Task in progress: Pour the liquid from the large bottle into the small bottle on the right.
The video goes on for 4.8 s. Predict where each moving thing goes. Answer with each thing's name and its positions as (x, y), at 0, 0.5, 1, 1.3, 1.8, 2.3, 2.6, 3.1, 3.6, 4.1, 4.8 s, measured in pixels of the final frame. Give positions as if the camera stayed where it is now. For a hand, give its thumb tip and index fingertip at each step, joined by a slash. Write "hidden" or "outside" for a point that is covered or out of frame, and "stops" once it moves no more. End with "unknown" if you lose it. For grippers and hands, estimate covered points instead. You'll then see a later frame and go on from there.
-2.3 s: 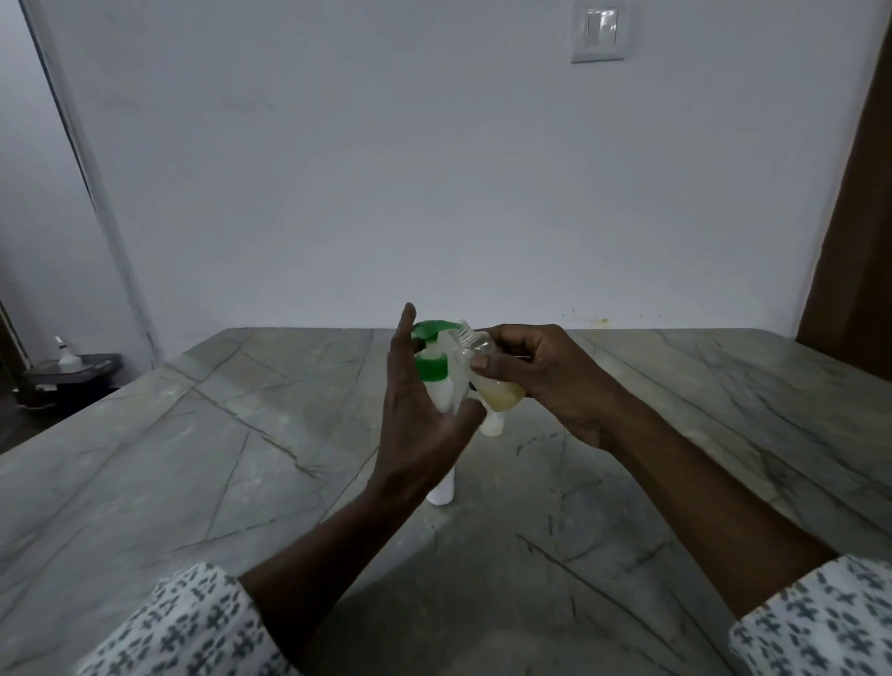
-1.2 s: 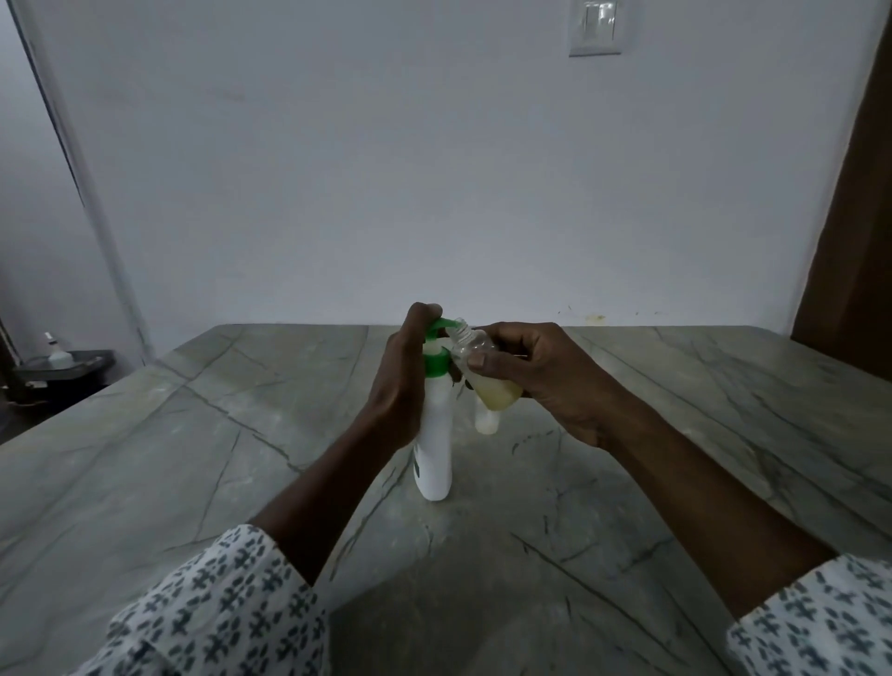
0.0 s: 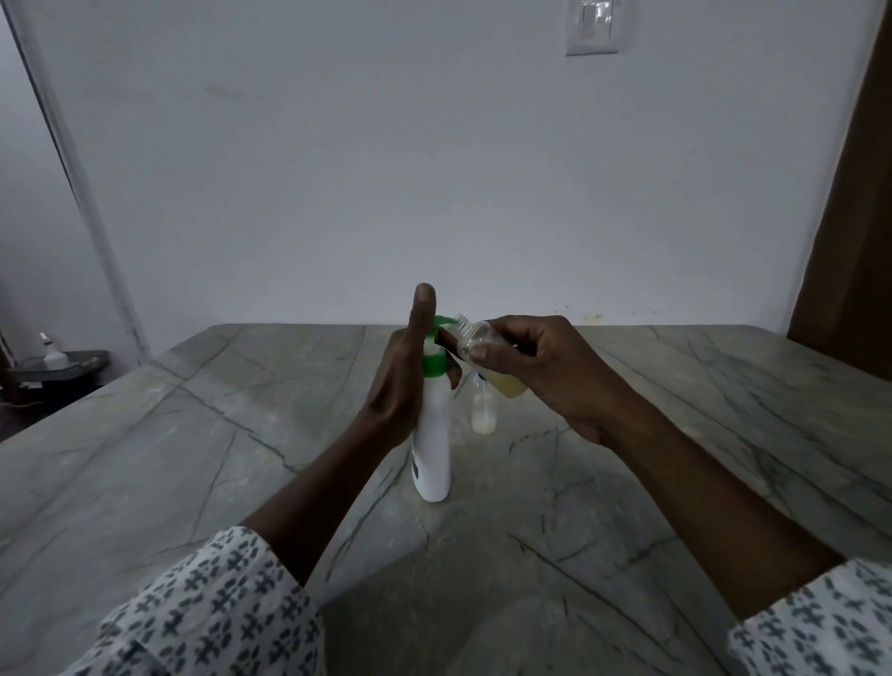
left hand: (423, 289)/(466, 362) (443, 306)/(469, 362) (446, 317)/(476, 349) (417, 281)/(467, 341) (424, 305)/(446, 342) (435, 318)/(458, 346) (436, 297)/(436, 330) (430, 311)/(440, 337) (433, 300)/(440, 333) (435, 309)/(445, 332) (437, 307)/(437, 334)
right hand: (474, 346)/(466, 337) (480, 345)/(469, 336) (478, 354)/(464, 337) (480, 346)/(466, 334) (476, 348)/(464, 337) (482, 357)/(468, 339) (480, 354)/(474, 325) (480, 363)/(472, 335) (488, 354)/(472, 350) stops

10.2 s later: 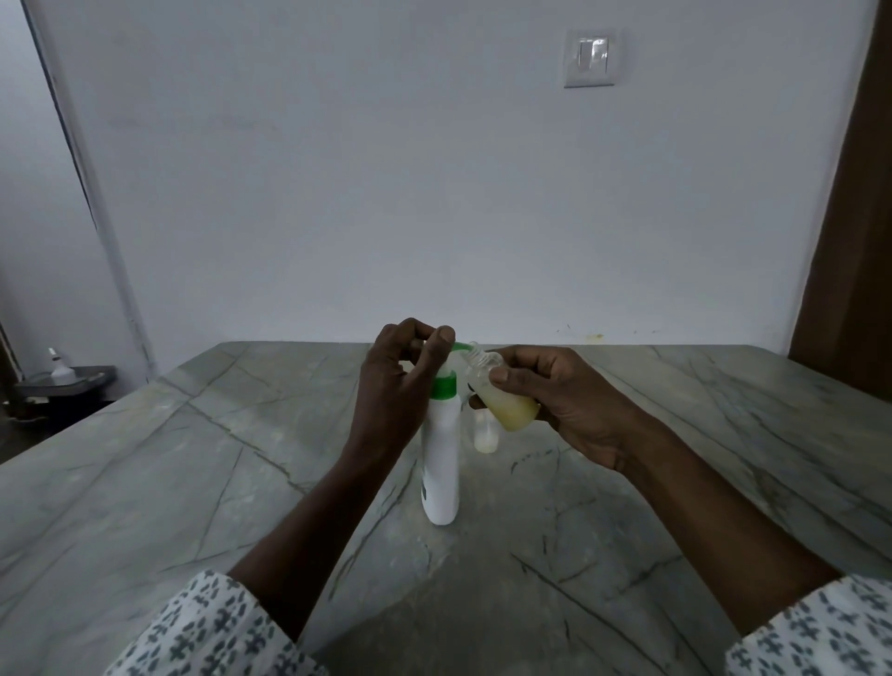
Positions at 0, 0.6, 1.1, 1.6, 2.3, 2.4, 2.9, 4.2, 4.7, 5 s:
small clear bottle of yellow liquid: (503, 392) (503, 397) (502, 393) (506, 389) (508, 390) (506, 389) (507, 395) (501, 395) (513, 387) (529, 393)
left hand: (445, 327)/(440, 356) (452, 334)/(450, 358) (443, 326)/(450, 351) (447, 332)/(448, 355) (450, 331)/(450, 356) (446, 328)/(446, 353) (456, 342)/(446, 369) (445, 326)/(447, 350) (465, 369)/(439, 313) (466, 468)/(464, 399)
right hand: (494, 372)/(474, 363) (497, 377)/(476, 368) (511, 372)/(478, 372) (502, 373)/(482, 355) (500, 374)/(484, 356) (498, 372)/(482, 353) (497, 379)/(483, 358) (498, 379)/(481, 362) (517, 368)/(502, 352) (531, 378)/(522, 355)

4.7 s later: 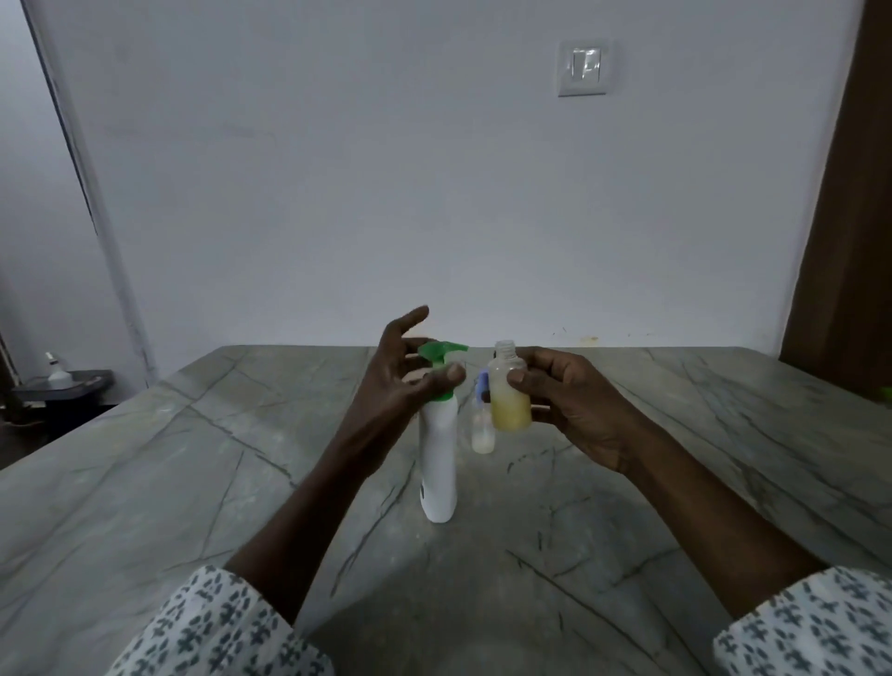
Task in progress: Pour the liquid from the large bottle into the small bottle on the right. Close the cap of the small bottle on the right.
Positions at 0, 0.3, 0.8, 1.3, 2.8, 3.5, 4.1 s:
large white bottle with green pump: (438, 435) (438, 434) (422, 423) stops
small clear bottle of yellow liquid: (509, 389) (524, 395) (523, 450) (520, 459) (524, 456) stops
white spray cap with tube: hidden (582, 447) hidden hidden (580, 331) (535, 379) (527, 396)
left hand: (462, 372)/(436, 317) (463, 468)/(461, 402) (410, 363)/(381, 316) (517, 488)/(480, 436) (549, 476)/(515, 435) stops
right hand: (512, 371)/(498, 355) (526, 381)/(517, 358) (528, 439)/(514, 414) (546, 458)/(525, 408) (580, 342)/(576, 317) (534, 395)/(531, 367) (528, 415)/(522, 390)

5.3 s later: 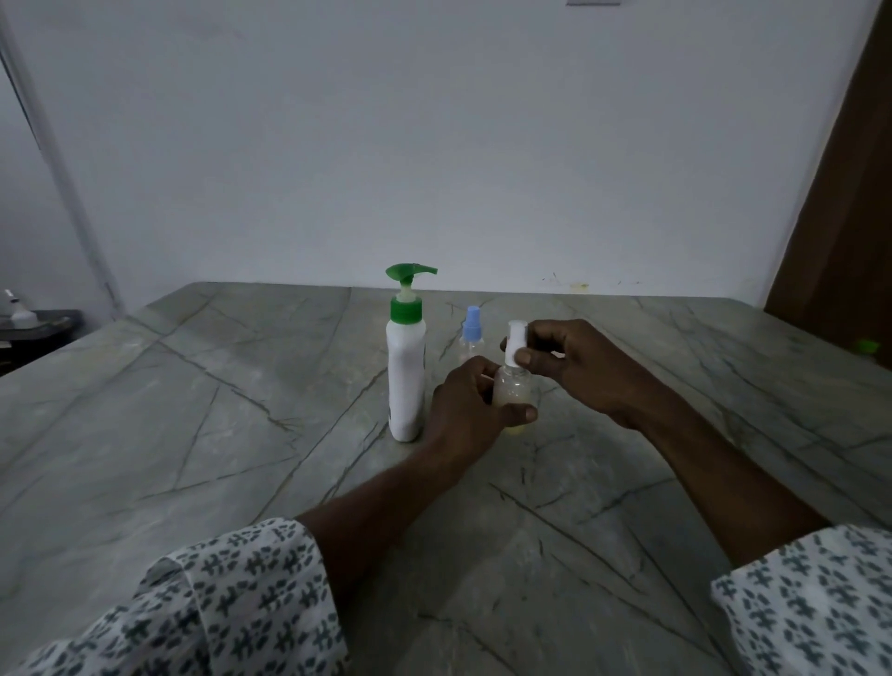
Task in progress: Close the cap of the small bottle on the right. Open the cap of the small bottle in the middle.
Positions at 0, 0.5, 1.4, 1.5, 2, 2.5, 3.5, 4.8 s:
small clear bottle of yellow liquid: (514, 394) (515, 397) (519, 399) (518, 398) (518, 399) (519, 400) (576, 350) (569, 362)
white spray cap with tube: (516, 343) (518, 345) (521, 348) (520, 348) (521, 348) (522, 349) (590, 307) (580, 316)
left hand: (536, 411)/(507, 380) (542, 412)/(506, 381) (547, 416)/(509, 384) (547, 416)/(508, 383) (549, 416)/(508, 384) (546, 415)/(508, 383) (522, 428)/(495, 389) (484, 390)/(491, 403)
right hand: (518, 352)/(512, 351) (515, 361)/(518, 358) (521, 365)/(519, 340) (524, 363)/(512, 324) (531, 360)/(517, 322) (506, 370)/(520, 368) (576, 323)/(584, 321) (454, 354)/(470, 348)

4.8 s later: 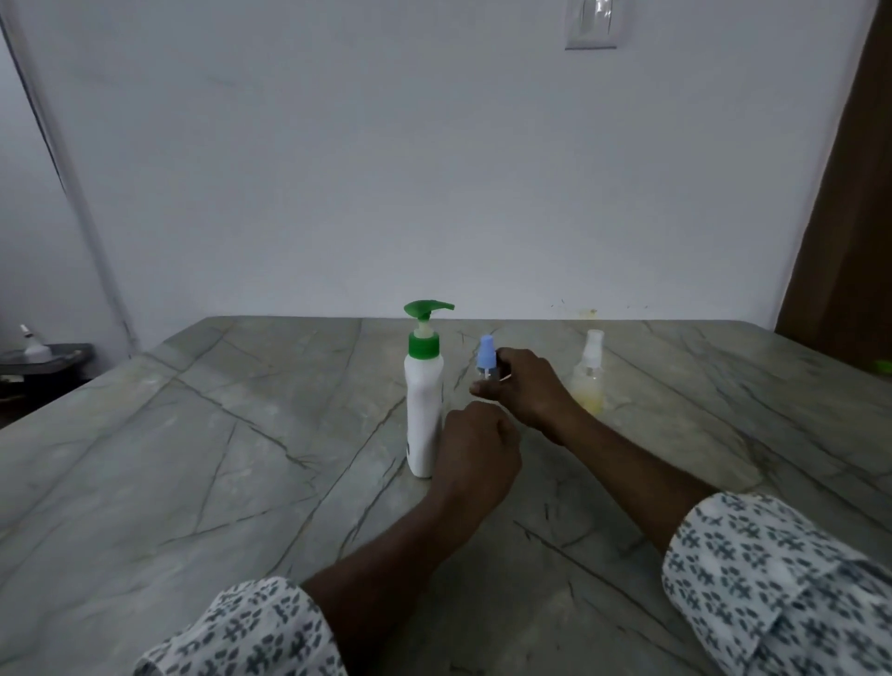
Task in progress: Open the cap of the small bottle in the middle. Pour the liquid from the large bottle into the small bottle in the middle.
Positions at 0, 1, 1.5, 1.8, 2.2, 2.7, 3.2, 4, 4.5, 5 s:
small clear bottle with whitish contents: (485, 389) (532, 427) (531, 431) (530, 431) (532, 427) (532, 423) (534, 425) (527, 421) (529, 380) (515, 365)
blue spray cap with tube: (486, 353) (531, 387) (530, 388) (531, 387) (533, 374) (570, 312) (553, 388) hidden hidden hidden
left hand: (502, 422)/(509, 436) (553, 448)/(520, 439) (554, 447)/(526, 434) (555, 445)/(522, 434) (554, 449)/(520, 439) (558, 451)/(524, 438) (562, 450)/(525, 436) (540, 457)/(499, 402) (360, 252)/(394, 276) (428, 287)/(460, 339)
right hand: (470, 386)/(485, 379) (516, 400)/(530, 406) (525, 390)/(548, 319) (534, 387)/(553, 320) (537, 385)/(549, 319) (567, 327)/(570, 292) (537, 398)/(557, 389) (510, 431)/(528, 443) (508, 386)/(514, 387) (497, 374)/(500, 364)

